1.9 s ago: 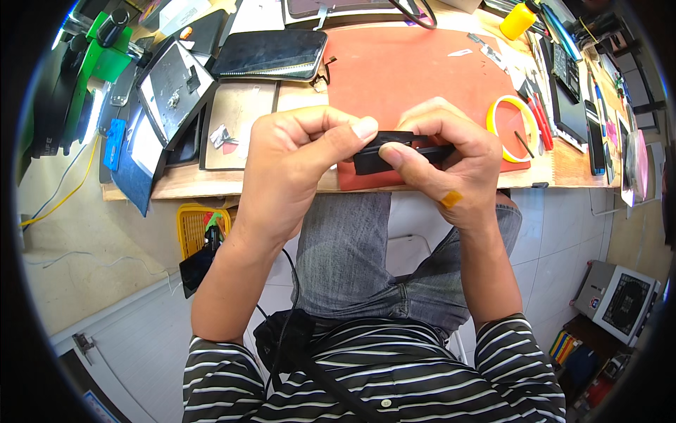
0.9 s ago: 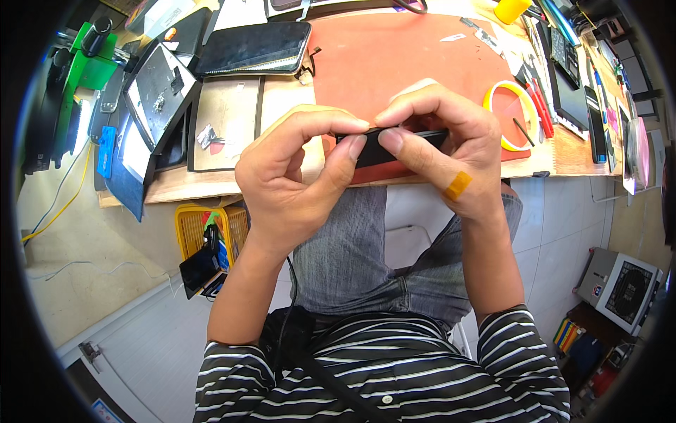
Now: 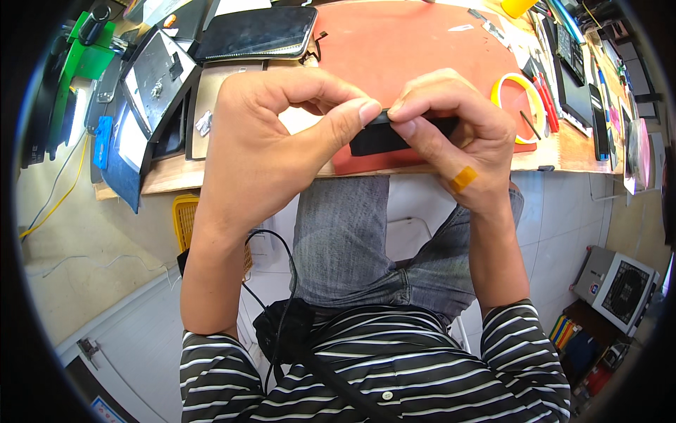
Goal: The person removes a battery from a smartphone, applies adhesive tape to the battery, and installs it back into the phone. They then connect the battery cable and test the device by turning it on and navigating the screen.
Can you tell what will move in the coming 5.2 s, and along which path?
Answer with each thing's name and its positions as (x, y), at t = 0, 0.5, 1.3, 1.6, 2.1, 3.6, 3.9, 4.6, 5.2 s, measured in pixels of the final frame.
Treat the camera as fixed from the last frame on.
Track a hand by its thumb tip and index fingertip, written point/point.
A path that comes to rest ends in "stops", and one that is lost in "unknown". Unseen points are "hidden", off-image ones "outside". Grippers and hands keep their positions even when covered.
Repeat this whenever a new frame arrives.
black L-shaped phone battery: (396, 136) (402, 133) (451, 111) (549, 216) (559, 249) (560, 242) (564, 239) (571, 235) (581, 237)
left hand: (368, 114)/(364, 108) (368, 128)/(363, 118) (358, 111)/(375, 95) (483, 220)/(499, 208) (536, 242)/(527, 236) (536, 233)/(543, 215) (536, 235)/(535, 203) (537, 238)/(532, 228) (525, 255)/(536, 233)
right hand: (397, 129)/(398, 114) (388, 134)/(392, 112) (513, 99)/(521, 45) (551, 225)/(526, 208) (555, 259)/(542, 243) (534, 263)/(566, 211) (535, 273)/(560, 197) (577, 236)/(565, 205) (574, 244)/(574, 221)

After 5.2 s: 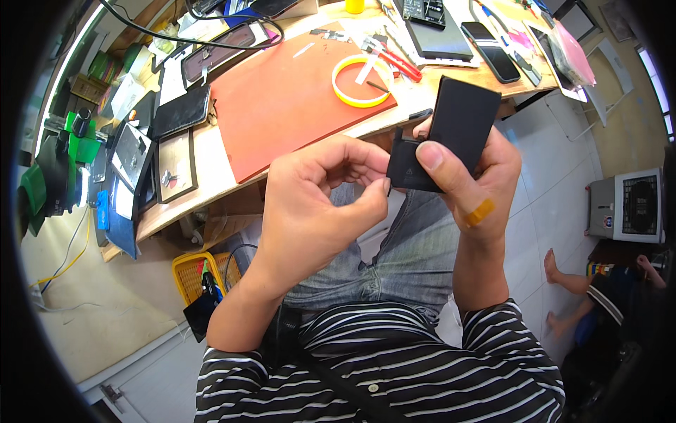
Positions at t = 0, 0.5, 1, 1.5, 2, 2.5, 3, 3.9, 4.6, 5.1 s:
black L-shaped phone battery: (444, 141) (445, 150) (437, 165) (443, 154) (432, 154) (427, 151) (446, 135) (431, 137) (412, 163) (405, 162)
left hand: (385, 185)/(386, 161) (393, 168)/(389, 139) (383, 167)/(381, 163) (385, 166)/(379, 141) (380, 164)/(387, 153) (379, 170)/(376, 157) (378, 139)/(376, 111) (386, 152)/(378, 154) (376, 180)/(402, 156) (384, 163)/(370, 125)
right hand: (423, 148)/(424, 132) (418, 170)/(422, 139) (402, 192)/(408, 159) (435, 163)/(423, 147) (428, 159)/(411, 152) (422, 154)/(407, 148) (442, 130)/(427, 124) (417, 140)/(411, 131) (418, 144)/(395, 162) (405, 150)/(397, 136)

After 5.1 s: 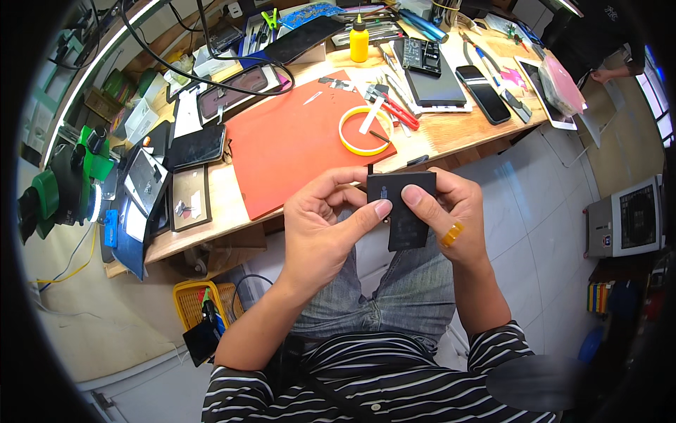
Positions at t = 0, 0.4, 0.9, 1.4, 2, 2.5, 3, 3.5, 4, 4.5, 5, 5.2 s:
black L-shaped phone battery: (404, 206) (412, 217) (416, 220) (424, 222) (439, 235) (432, 218) (444, 204) (441, 201) (411, 202) (420, 200) (422, 201) (427, 195)
left hand: (385, 208)/(373, 173) (370, 199)/(371, 186) (372, 195)/(369, 183) (374, 201)/(376, 190) (388, 211)/(428, 191) (402, 183)/(403, 176) (415, 191)/(413, 189) (411, 195)/(409, 185) (367, 185)/(384, 193) (385, 206)/(392, 204) (386, 215)/(390, 210) (388, 220)/(391, 204)
right hand: (403, 196)/(396, 183) (410, 199)/(400, 196) (413, 198)/(400, 195) (421, 195)/(399, 198) (443, 199)/(419, 212) (436, 202)/(435, 203) (455, 186)/(442, 183) (450, 185)/(442, 185) (422, 213)/(410, 202) (423, 198)/(416, 200) (424, 203)/(422, 205) (427, 199)/(424, 201)

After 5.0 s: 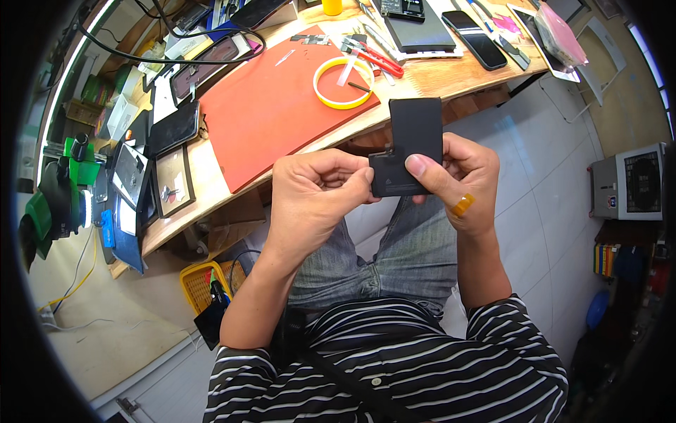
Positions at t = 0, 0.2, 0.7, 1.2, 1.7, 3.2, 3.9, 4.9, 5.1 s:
black L-shaped phone battery: (410, 153) (414, 147) (401, 149) (406, 135) (391, 153) (389, 156) (366, 166) (265, 150) (266, 147)
left hand: (370, 172)/(374, 166) (372, 177)/(375, 159) (360, 168)/(364, 150) (341, 143)/(348, 116) (340, 149)/(358, 149) (342, 183)/(338, 178) (320, 169)/(335, 161) (282, 178)/(239, 106) (283, 169)/(232, 100)
right hand: (411, 156)/(410, 158) (413, 151)/(412, 154) (402, 151)/(401, 153) (422, 133)/(403, 137) (397, 159)/(391, 152) (392, 163)/(381, 152) (371, 160)/(359, 156) (306, 168)/(267, 115) (300, 162)/(271, 115)

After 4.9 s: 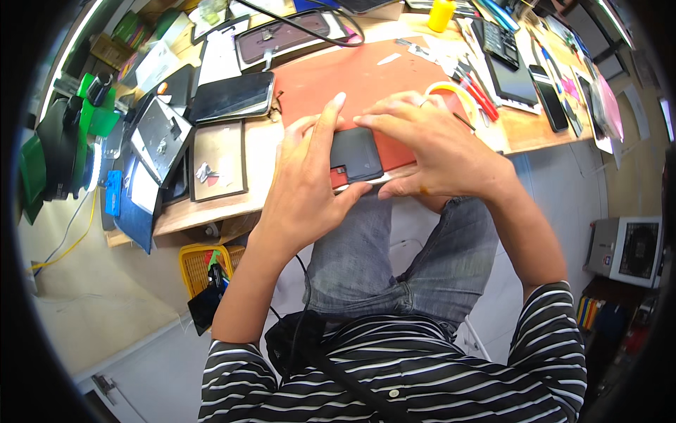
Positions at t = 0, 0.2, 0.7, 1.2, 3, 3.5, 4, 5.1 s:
black L-shaped phone battery: (354, 154) (356, 151) (346, 146) (401, 178) (418, 230) (410, 215) (421, 229) (464, 255)
black smartphone with loose screen: (370, 3) (370, 3) (370, 3) (370, 3) (370, 3) (370, 3) (370, 3) outside
left hand: (360, 187)/(344, 97) (366, 180)/(338, 87) (359, 174)/(324, 94) (414, 210)/(393, 120) (425, 206)/(425, 172) (430, 195)/(416, 166) (424, 242)/(438, 208) (377, 3)/outside
right hand: (390, 185)/(366, 116) (387, 177)/(367, 117) (395, 169)/(407, 111) (455, 176)/(438, 177) (440, 252)/(464, 181) (448, 238)/(448, 199) (429, 264)/(428, 242) (460, 259)/(456, 252)

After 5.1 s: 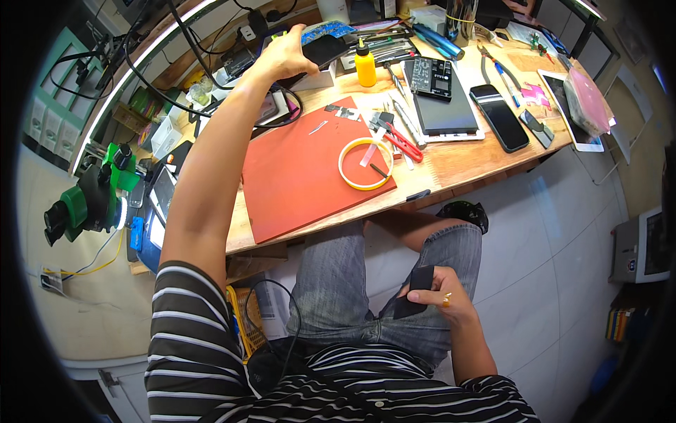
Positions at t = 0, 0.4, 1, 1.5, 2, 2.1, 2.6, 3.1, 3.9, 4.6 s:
black L-shaped phone battery: (416, 292) (398, 269) (376, 230) (366, 230) (313, 219) (294, 215) (273, 214) (282, 215) (269, 219) (273, 217)
black smartphone with loose screen: (317, 53) (284, 152) (286, 199) (280, 201) (264, 206) (258, 205) (246, 206) (259, 205) (253, 206) (267, 207)
left hand: (314, 72)/(299, 28) (284, 183)/(254, 112) (286, 229)/(269, 186) (271, 226)/(261, 178) (233, 190)/(240, 179) (230, 191)/(234, 177) (236, 199)/(228, 181) (237, 200)/(230, 182) (235, 201)/(229, 184) (285, 248)/(251, 196)
right hand: (410, 295)/(409, 289) (401, 257)/(401, 242) (404, 206)/(409, 184) (395, 211)/(397, 189) (342, 203)/(348, 179) (326, 201)/(331, 176) (297, 200)/(303, 177) (312, 198)/(308, 177) (303, 206)/(285, 195) (316, 209)/(305, 180)

